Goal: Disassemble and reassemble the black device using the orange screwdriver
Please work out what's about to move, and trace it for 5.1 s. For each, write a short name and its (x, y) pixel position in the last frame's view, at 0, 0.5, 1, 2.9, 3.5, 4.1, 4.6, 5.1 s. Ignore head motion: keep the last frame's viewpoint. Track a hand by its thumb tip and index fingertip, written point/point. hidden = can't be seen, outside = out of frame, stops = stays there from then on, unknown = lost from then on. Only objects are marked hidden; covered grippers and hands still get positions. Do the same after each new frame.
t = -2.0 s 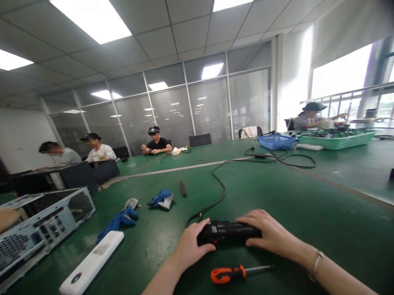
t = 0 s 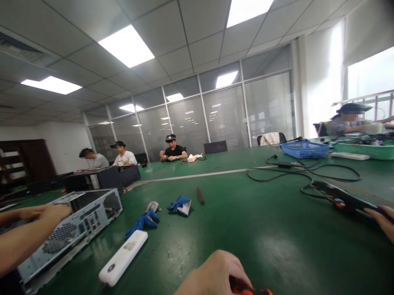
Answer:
black corded device body: (366, 214) (366, 214) (366, 214) hidden (259, 235) (258, 234) (252, 233) (253, 241)
black plastic device cover: hidden (280, 220) (253, 238) (262, 260) (262, 262) (260, 261) (253, 242) (249, 235)
orange-handled screwdriver: (259, 292) (267, 294) stops
left hand: outside (242, 255)/(245, 258) (238, 264)/(232, 232) (243, 278)/(239, 249) (245, 281)/(240, 251) (245, 283)/(239, 254) (237, 255)/(234, 232) (231, 244)/(231, 227)

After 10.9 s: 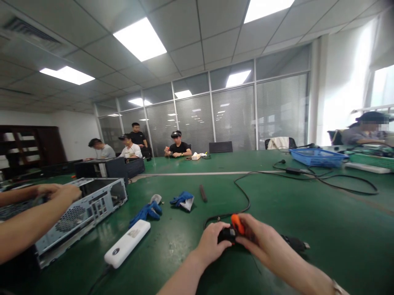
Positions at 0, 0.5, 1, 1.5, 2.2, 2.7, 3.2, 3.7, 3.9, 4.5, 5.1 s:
right hand: (242, 239)/(236, 222) (245, 236)/(240, 219) (244, 241)/(234, 223) (245, 235)/(239, 216) (250, 232)/(244, 212) (244, 236)/(235, 218) (245, 236)/(238, 215) (243, 236)/(236, 218) (243, 236)/(239, 215) (244, 234)/(239, 214) (246, 234)/(242, 213)

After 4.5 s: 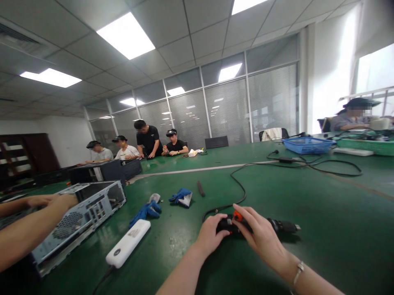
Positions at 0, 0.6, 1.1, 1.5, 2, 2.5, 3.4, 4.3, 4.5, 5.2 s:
black corded device body: (257, 227) (259, 227) (259, 226) (256, 226) (255, 231) (261, 231) (257, 231) (257, 231) (258, 231) (265, 235)
black plastic device cover: (247, 224) (249, 224) (249, 223) (247, 222) (247, 226) (250, 228) (247, 228) (248, 228) (248, 228) (255, 232)
orange-handled screwdriver: (238, 218) (239, 217) (238, 219) (236, 217) (254, 206) (243, 209) (241, 208) (244, 208) (242, 209) (246, 207)
left hand: (230, 235)/(229, 217) (229, 234)/(229, 217) (230, 234)/(229, 217) (230, 237)/(227, 215) (232, 241)/(229, 221) (234, 244)/(232, 222) (237, 249)/(231, 224) (238, 248)/(231, 223) (237, 248)/(232, 223) (241, 251)/(237, 227)
right hand: (239, 222)/(233, 205) (241, 222)/(236, 203) (239, 223)/(233, 205) (239, 223)/(232, 206) (253, 213)/(257, 195) (246, 216)/(238, 198) (243, 215)/(241, 196) (243, 215)/(241, 197) (242, 216)/(241, 196) (245, 213)/(243, 193)

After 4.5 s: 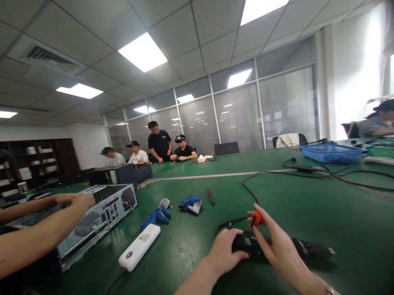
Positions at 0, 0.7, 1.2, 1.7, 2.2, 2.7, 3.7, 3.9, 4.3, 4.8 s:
black corded device body: (274, 247) (283, 253) (284, 254) (282, 251) (284, 256) (286, 256) (280, 254) (282, 255) stops
black plastic device cover: (263, 243) (271, 248) (271, 249) (270, 246) (276, 251) (277, 251) (274, 250) (277, 251) stops
orange-handled screwdriver: (256, 220) (260, 219) (260, 220) (267, 219) (241, 231) (244, 225) (235, 229) (237, 235) (235, 231) (239, 239)
left hand: (250, 263)/(244, 236) (256, 268)/(251, 240) (256, 267)/(251, 238) (256, 264)/(249, 235) (256, 263)/(250, 248) (258, 267)/(247, 249) (250, 260)/(248, 252) (249, 259)/(250, 251) (249, 257)/(250, 251) (250, 260)/(250, 252)
right hand: (256, 228)/(255, 207) (259, 225)/(256, 203) (259, 225)/(257, 202) (264, 227)/(268, 205) (246, 236)/(236, 218) (242, 230)/(238, 208) (238, 235)/(228, 215) (237, 239)/(228, 220) (238, 239)/(230, 218) (240, 244)/(232, 227)

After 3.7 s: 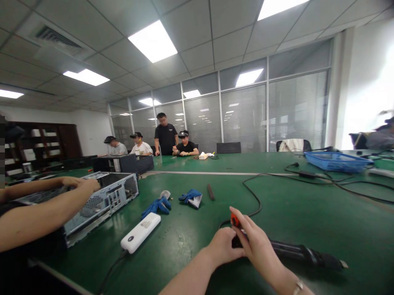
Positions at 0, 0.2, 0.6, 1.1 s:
orange-handled screwdriver: (236, 223) (238, 229) (237, 224) (241, 232)
right hand: (239, 228)/(231, 209) (238, 232)/(231, 213) (239, 232)/(233, 212) (240, 236)/(234, 221)

